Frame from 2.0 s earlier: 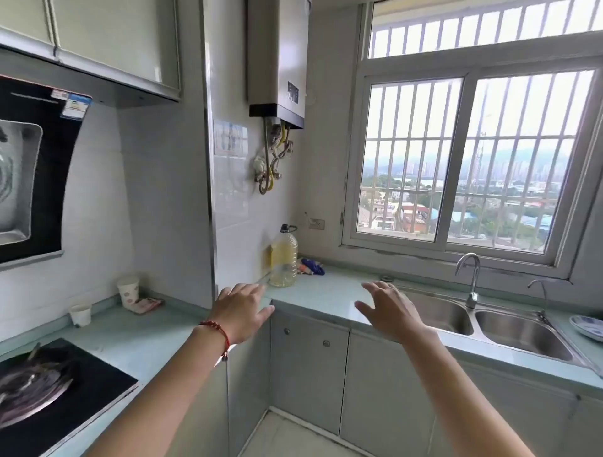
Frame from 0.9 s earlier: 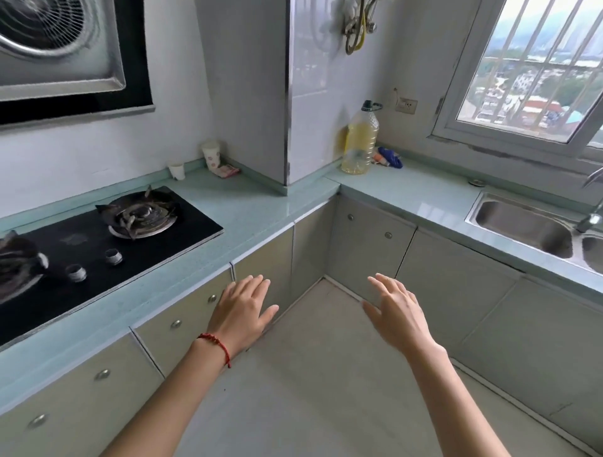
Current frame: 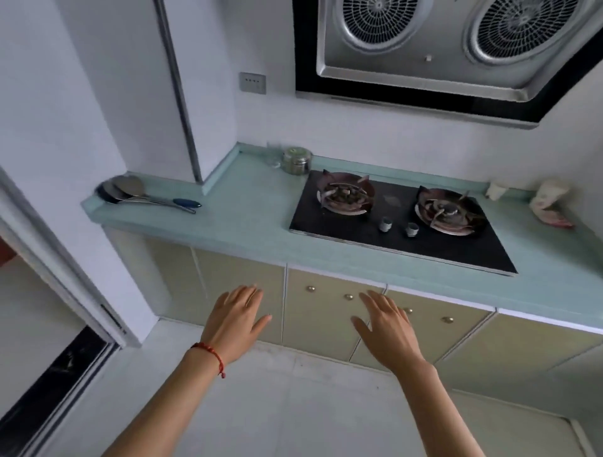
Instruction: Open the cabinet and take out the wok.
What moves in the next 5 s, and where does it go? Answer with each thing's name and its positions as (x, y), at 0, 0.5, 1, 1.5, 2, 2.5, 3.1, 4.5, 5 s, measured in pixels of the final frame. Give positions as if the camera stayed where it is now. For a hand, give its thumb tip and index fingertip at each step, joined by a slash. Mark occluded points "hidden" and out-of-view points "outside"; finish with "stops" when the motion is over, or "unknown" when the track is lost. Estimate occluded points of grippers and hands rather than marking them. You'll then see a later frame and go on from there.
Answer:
pale green cabinet door: (165, 278) (165, 278) (165, 278) (165, 278) (163, 268) (156, 268) (121, 272) (73, 274) (73, 274)
pale green cabinet door: (243, 283) (243, 283) (243, 283) (243, 283) (250, 284) (253, 289) (252, 307) (325, 380) (325, 380)
left hand: (266, 316)/(255, 305) (131, 295)/(123, 279) (138, 249)/(138, 263) (165, 247)/(166, 252) (180, 241)/(182, 235) (168, 255)/(166, 251) (127, 280)/(119, 282) (73, 301)/(81, 295) (133, 289)/(133, 295)
right hand: (352, 312)/(359, 286) (208, 271)/(219, 253) (192, 249)/(201, 238) (189, 256)/(200, 251) (193, 247)/(194, 239) (186, 259)/(184, 258) (181, 292)/(180, 296) (172, 337)/(186, 337) (193, 313)/(207, 307)

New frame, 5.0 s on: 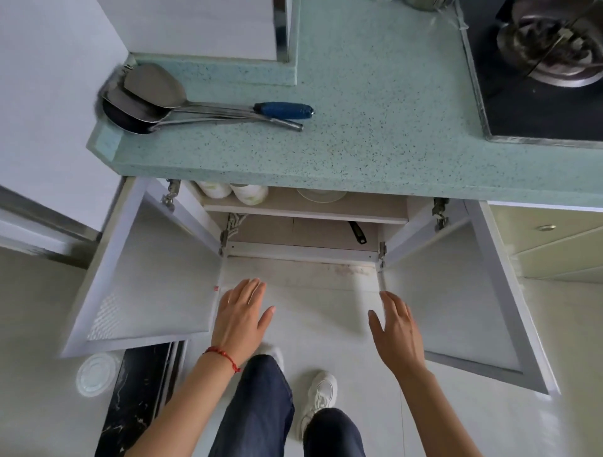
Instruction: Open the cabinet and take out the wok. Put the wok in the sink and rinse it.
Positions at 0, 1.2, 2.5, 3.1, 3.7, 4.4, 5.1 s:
black wok with long handle: (357, 232) (333, 209) (331, 220) (332, 237) (350, 254) (382, 330) outside
left hand: (272, 298)/(262, 295) (320, 248)/(316, 241) (340, 254)/(338, 254) (339, 275)/(337, 278) (352, 313)/(346, 319) (335, 396)/(333, 399) outside
right hand: (371, 311)/(380, 293) (351, 232)/(358, 225) (333, 264)/(332, 269) (332, 286)/(332, 292) (341, 324)/(342, 336) (318, 404)/(311, 419) outside

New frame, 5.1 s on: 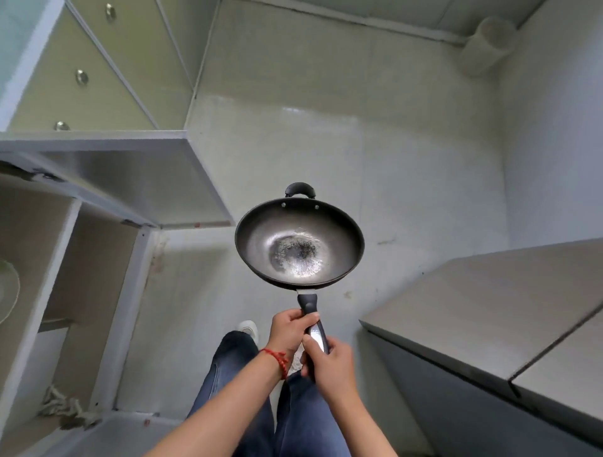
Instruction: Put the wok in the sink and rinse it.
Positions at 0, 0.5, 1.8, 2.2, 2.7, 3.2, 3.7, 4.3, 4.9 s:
black wok with long handle: (300, 243) (375, 137) outside outside outside outside outside outside outside
left hand: (318, 315)/(317, 319) (376, 217)/(373, 221) outside outside outside outside outside outside outside
right hand: (303, 337)/(304, 353) (366, 229)/(369, 240) outside outside outside outside outside outside outside

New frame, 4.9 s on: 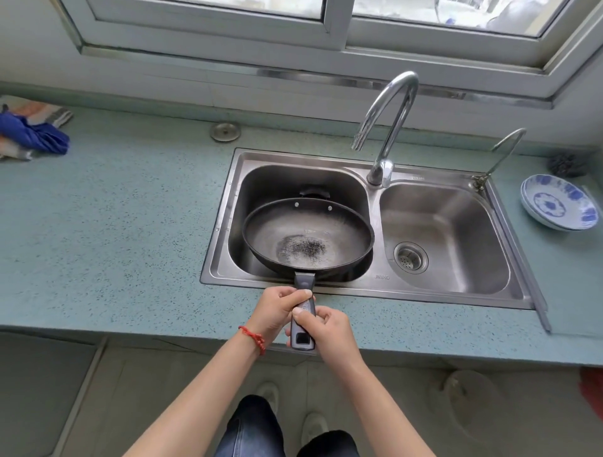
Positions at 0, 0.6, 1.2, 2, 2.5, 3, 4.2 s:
black wok with long handle: (307, 236) (301, 236) (315, 233) (330, 224) (328, 224) (328, 226) (304, 227)
left hand: (317, 292)/(310, 297) (309, 288)/(299, 298) (307, 299)/(304, 301) (311, 297)/(302, 302) (311, 297)/(303, 299) (312, 294)/(304, 300) (322, 287)/(316, 304)
right hand: (289, 306)/(295, 324) (289, 296)/(290, 312) (359, 243)/(355, 240) (382, 182)/(380, 184) (393, 181)/(391, 182) (391, 182)/(387, 186) (301, 310)/(302, 310)

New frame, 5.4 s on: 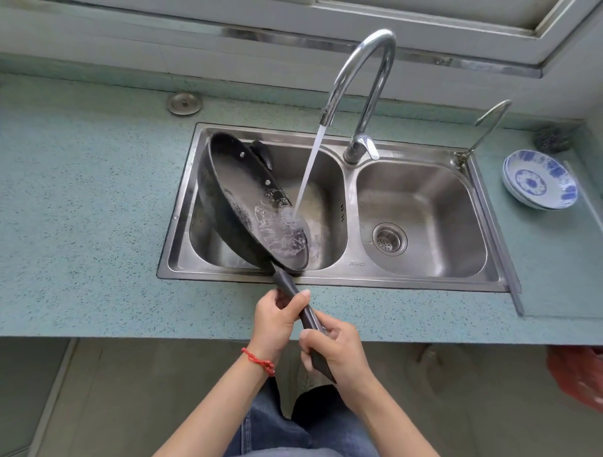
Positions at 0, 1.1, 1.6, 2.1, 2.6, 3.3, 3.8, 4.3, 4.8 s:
black wok with long handle: (253, 205) (235, 175) (268, 199) (291, 202) (310, 204) (284, 197) (288, 198) (306, 203) (289, 199)
left hand: (308, 290)/(300, 299) (303, 282)/(295, 282) (303, 281)/(291, 283) (319, 279)/(313, 282) (332, 277)/(325, 279) (322, 272)/(310, 274) (319, 270)/(307, 276) (323, 278)/(318, 278) (319, 268)/(310, 271)
right hand: (302, 336)/(302, 338) (299, 333)/(294, 336) (288, 336)/(289, 343) (304, 324)/(302, 332) (315, 320)/(313, 327) (306, 313)/(303, 316) (305, 311)/(301, 317) (306, 320)/(303, 324) (305, 304)/(300, 309)

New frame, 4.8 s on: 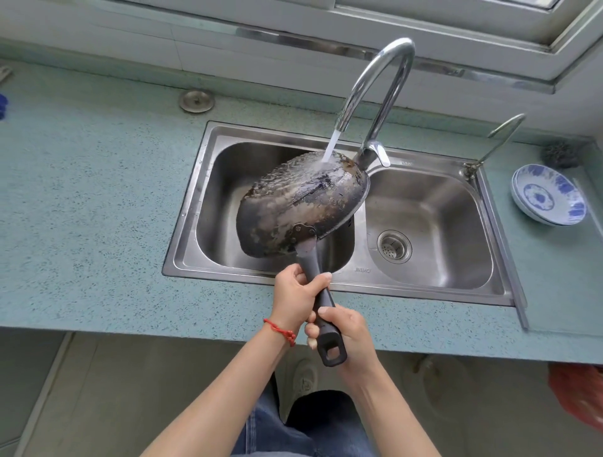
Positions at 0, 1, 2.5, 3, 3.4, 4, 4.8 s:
black wok with long handle: (301, 203) (314, 209) (274, 186) (279, 188) (278, 194) (280, 197) (279, 206)
left hand: (327, 273)/(319, 276) (332, 274)/(328, 277) (330, 273)/(335, 277) (334, 280)/(333, 291) (336, 282)/(333, 294) (323, 274)/(324, 282) (312, 285)/(313, 293)
right hand: (314, 310)/(309, 314) (316, 312)/(316, 320) (324, 320)/(313, 317) (329, 330)/(328, 342) (329, 334)/(338, 336) (313, 331)/(316, 332) (302, 329)/(298, 343)

